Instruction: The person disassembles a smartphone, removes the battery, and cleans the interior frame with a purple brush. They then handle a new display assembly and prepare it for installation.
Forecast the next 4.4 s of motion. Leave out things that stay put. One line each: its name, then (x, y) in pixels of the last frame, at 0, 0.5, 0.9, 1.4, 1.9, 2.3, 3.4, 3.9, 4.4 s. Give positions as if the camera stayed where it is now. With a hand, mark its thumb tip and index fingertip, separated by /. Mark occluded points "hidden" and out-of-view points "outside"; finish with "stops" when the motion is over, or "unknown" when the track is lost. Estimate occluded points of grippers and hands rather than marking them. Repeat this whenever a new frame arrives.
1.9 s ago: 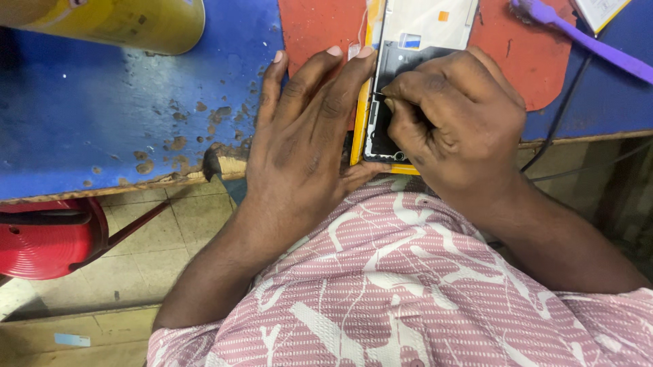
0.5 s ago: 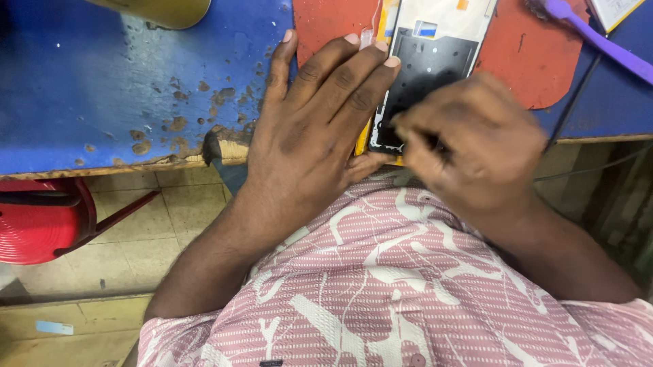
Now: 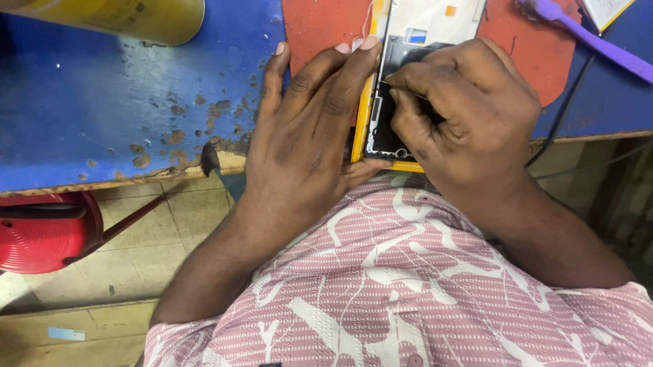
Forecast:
smartphone frame: (423, 56) (423, 54) (426, 52) (424, 53) (421, 54) (418, 54) (383, 108) (378, 128) (394, 87)
yellow packet: (369, 71) (367, 79) (368, 77) (368, 79) (370, 44) (369, 39) (331, 63) (375, 76) (374, 51)
small metal blade: (386, 83) (378, 111) (382, 93) (381, 94) (369, 143) (369, 129) (391, 147) (449, 128) (354, 111)
left hand: (391, 174)/(366, 49) (397, 172)/(365, 49) (395, 174)/(368, 50) (397, 174)/(368, 50) (383, 165)/(377, 70) (385, 162)/(377, 68) (382, 211)/(326, 102) (343, 194)/(320, 96) (359, 176)/(297, 64)
right hand: (404, 97)/(407, 82) (391, 113)/(392, 100) (402, 103)/(405, 93) (397, 103)/(401, 92) (384, 150)/(385, 138) (386, 133)/(389, 126) (421, 152)/(415, 136) (461, 130)/(471, 123) (378, 117)/(379, 102)

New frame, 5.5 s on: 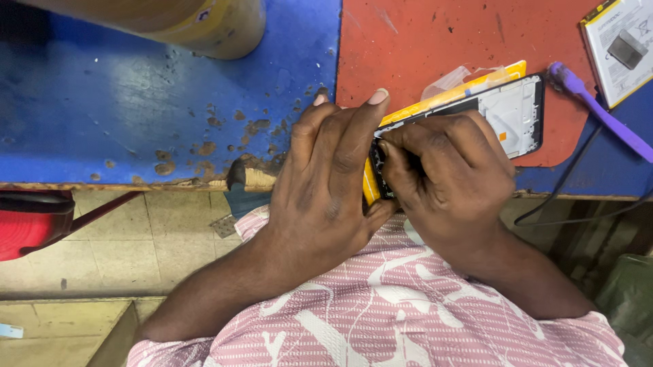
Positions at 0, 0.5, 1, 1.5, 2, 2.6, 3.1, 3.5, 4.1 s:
yellow packet: (444, 99) (445, 95) (450, 94) (455, 92) (462, 91) (459, 92) (460, 91) (456, 87) (455, 89)
small metal blade: (381, 138) (380, 134) (380, 133) (426, 117) (402, 135) (438, 114) (425, 116) (447, 110) (428, 116)
left hand: (397, 205)/(375, 95) (401, 204)/(374, 96) (406, 199)/(378, 95) (403, 200)/(385, 102) (407, 201)/(385, 97) (411, 199)/(388, 95) (410, 198)/(389, 97) (404, 199)/(388, 101) (410, 196)/(389, 102)
right hand: (385, 143)/(398, 132) (384, 141)/(399, 138) (385, 141)/(403, 138) (424, 123)/(442, 126) (414, 139)/(431, 140) (445, 122)/(459, 127) (431, 122)/(449, 126) (450, 117)/(468, 121) (430, 122)/(449, 122)

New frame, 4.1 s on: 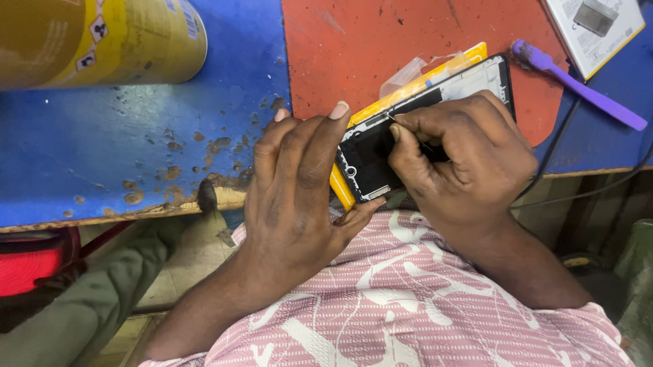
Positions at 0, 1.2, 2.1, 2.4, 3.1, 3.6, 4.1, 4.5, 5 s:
smartphone frame: (425, 124) (426, 124) (424, 124) (426, 123) (435, 124) (458, 118) (429, 134) (440, 125) (440, 123)
yellow packet: (412, 89) (414, 89) (413, 87) (416, 85) (424, 86) (449, 71) (417, 87) (430, 82) (428, 80)
small metal blade: (392, 118) (392, 121) (425, 100) (454, 84) (516, 62) (556, 129) stops
purple toothbrush: (580, 88) (580, 88) (580, 88) (580, 88) (580, 88) (604, 77) (441, 101) (512, 108) (576, 64)
left hand: (385, 201)/(338, 113) (387, 202)/(337, 114) (385, 202)/(338, 114) (380, 202)/(339, 112) (380, 198)/(347, 113) (385, 193)/(373, 87) (382, 198)/(338, 87) (378, 196)/(346, 91) (375, 191)/(352, 81)
right hand: (395, 124)/(412, 123) (396, 127)/(413, 129) (429, 107)/(444, 111) (460, 95)/(474, 98) (533, 80)/(542, 84) (588, 107)/(621, 83) (468, 110)/(466, 100) (525, 130)/(529, 115) (608, 100)/(623, 98)

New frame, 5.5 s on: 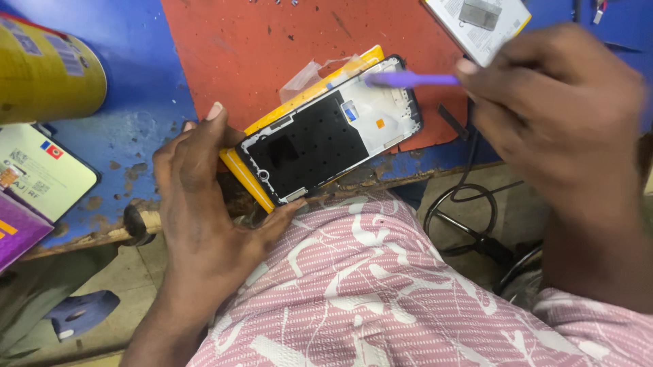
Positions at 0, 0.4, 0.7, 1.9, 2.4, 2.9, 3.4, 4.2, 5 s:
smartphone frame: (330, 131) (326, 136) (331, 137) (295, 152) (294, 149) (325, 133) (332, 130) (287, 188) (342, 154)
yellow packet: (311, 95) (308, 98) (311, 101) (277, 113) (275, 111) (307, 93) (311, 92) (200, 216) (276, 174)
small metal blade: (453, 122) (453, 122) (453, 122) (453, 122) (453, 122) (453, 122) (451, 116) (451, 96) (372, 91)
purple toothbrush: (449, 81) (373, 128) (513, 58) (345, 134) (320, 178) (537, 26) (538, 57) stops
left hand: (300, 202)/(217, 110) (295, 209)/(219, 116) (302, 208)/(223, 123) (286, 219)/(194, 128) (287, 211)/(186, 125) (291, 201)/(213, 121) (296, 200)/(216, 122) (280, 245)/(165, 145) (335, 245)/(258, 125)
right hand: (474, 97)/(481, 89) (418, 135)/(417, 125) (503, 87)/(496, 77) (381, 133)/(375, 118) (368, 182)/(357, 162) (563, 55)/(560, 30) (461, 131)/(475, 133) (467, 107)/(478, 92) (408, 103)/(399, 94)

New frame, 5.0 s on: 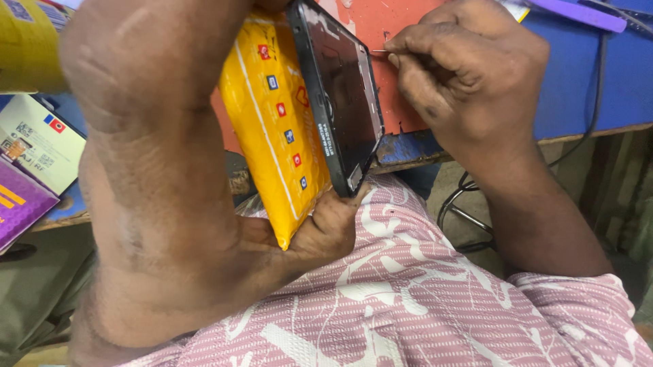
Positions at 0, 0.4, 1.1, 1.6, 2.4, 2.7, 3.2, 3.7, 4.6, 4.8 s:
smartphone frame: (342, 97) (335, 113) (330, 121) (351, 116) (355, 103) (356, 106) (359, 102) (354, 94) (330, 109) (323, 116)
yellow packet: (276, 117) (281, 149) (279, 174) (329, 90) (340, 108) (339, 112) (342, 107) (341, 101) (244, 133) (242, 133)
small metal blade: (379, 51) (373, 75) (378, 119) (371, 105) (370, 85) (370, 107) (392, 165) (365, 195) (483, 82) (460, 63)
left hand: (337, 200)/(255, 56) (344, 184)/(293, 6) (341, 169)/(298, 36) (351, 203)/(387, 196) (343, 214)/(364, 249) (341, 219)/(354, 245) (340, 211)/(357, 235) (353, 182)/(370, 213) (303, 175)/(224, 80) (303, 181)/(225, 59)
right hand: (416, 63)/(406, 51) (396, 85)/(393, 75) (393, 123)/(390, 104) (385, 101)/(389, 91) (386, 87)/(386, 78) (385, 109)/(386, 101) (381, 160)/(385, 145) (377, 189)/(383, 178) (476, 102)/(488, 84) (460, 87)/(471, 82)

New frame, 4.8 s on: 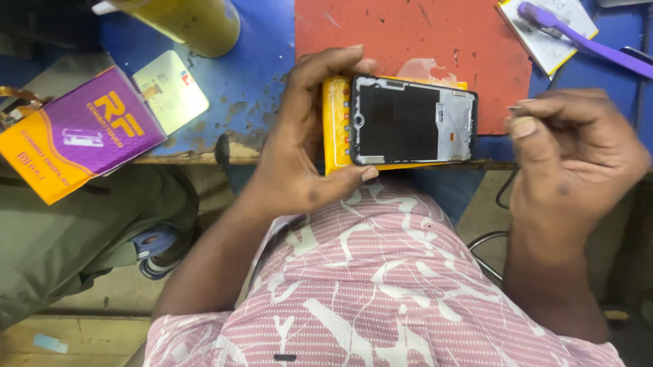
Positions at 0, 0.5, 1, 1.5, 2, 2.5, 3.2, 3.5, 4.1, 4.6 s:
yellow packet: (342, 122) (389, 77) (409, 81) (407, 83) (409, 85) (412, 85) stops
small metal blade: (514, 108) (422, 122) (384, 116) (371, 125) (366, 149) (369, 124) (373, 130) (370, 143) (366, 152) (365, 147)
left hand: (377, 173)/(352, 62) (346, 156)/(339, 56) (363, 172)/(357, 66) (362, 170)/(354, 64) (361, 170)/(357, 66) (362, 173)/(358, 69) (365, 171)/(362, 69) stops
right hand: (521, 124)/(531, 122) (443, 125)/(447, 117) (410, 122)/(405, 108) (386, 128)/(384, 112) (380, 149)/(378, 132) (384, 132)/(383, 117) (387, 136)/(386, 122) (385, 148)/(383, 133) (380, 155)/(376, 140) (381, 151)/(379, 139)

